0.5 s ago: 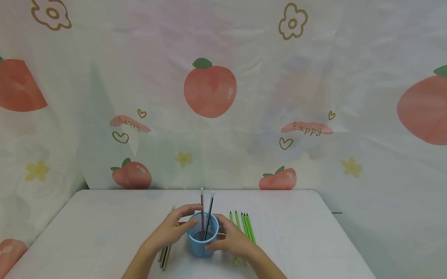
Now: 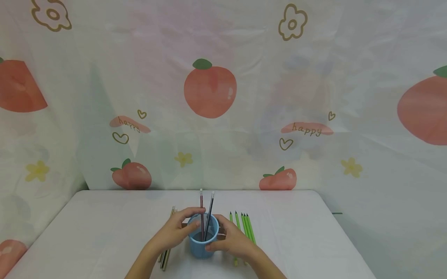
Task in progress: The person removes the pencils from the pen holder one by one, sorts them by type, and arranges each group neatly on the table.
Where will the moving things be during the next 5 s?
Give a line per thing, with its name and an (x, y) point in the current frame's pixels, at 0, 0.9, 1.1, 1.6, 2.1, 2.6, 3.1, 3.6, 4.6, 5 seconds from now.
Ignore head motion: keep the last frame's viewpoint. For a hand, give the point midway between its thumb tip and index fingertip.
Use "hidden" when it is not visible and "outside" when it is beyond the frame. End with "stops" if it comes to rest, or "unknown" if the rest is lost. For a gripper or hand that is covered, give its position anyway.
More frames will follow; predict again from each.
red striped pencil: (202, 215) (193, 209) (192, 208) (183, 202) (177, 201) (170, 207) (165, 208) (164, 211) (159, 221) (158, 227)
left hand: (211, 215) (202, 204) (200, 203) (192, 199) (185, 196) (182, 196) (176, 191) (177, 196) (173, 208) (173, 213)

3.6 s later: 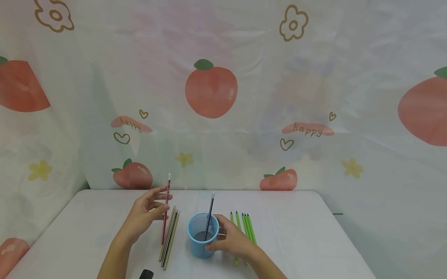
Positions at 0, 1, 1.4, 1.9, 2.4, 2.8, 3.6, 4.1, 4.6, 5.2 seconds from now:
red striped pencil: hidden (161, 218) (160, 224) (158, 229) (161, 239) stops
dark blue striped pencil: (210, 217) (210, 217) (210, 217) (210, 217) (210, 217) (210, 217) (210, 217) (210, 217) (204, 215) (199, 212)
left hand: (178, 196) (174, 208) (174, 213) (173, 217) (173, 217) (177, 211) (208, 209) (220, 220) (215, 215) (208, 207)

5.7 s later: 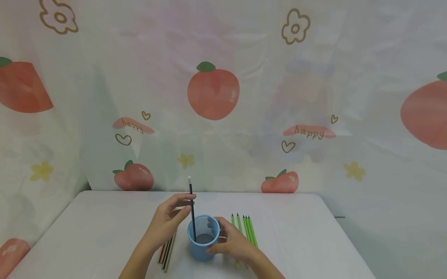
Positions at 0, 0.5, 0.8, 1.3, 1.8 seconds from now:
dark blue striped pencil: (193, 209) (181, 202) (176, 205) (166, 213) (161, 222)
left hand: (202, 202) (189, 195) (186, 196) (177, 197) (173, 203)

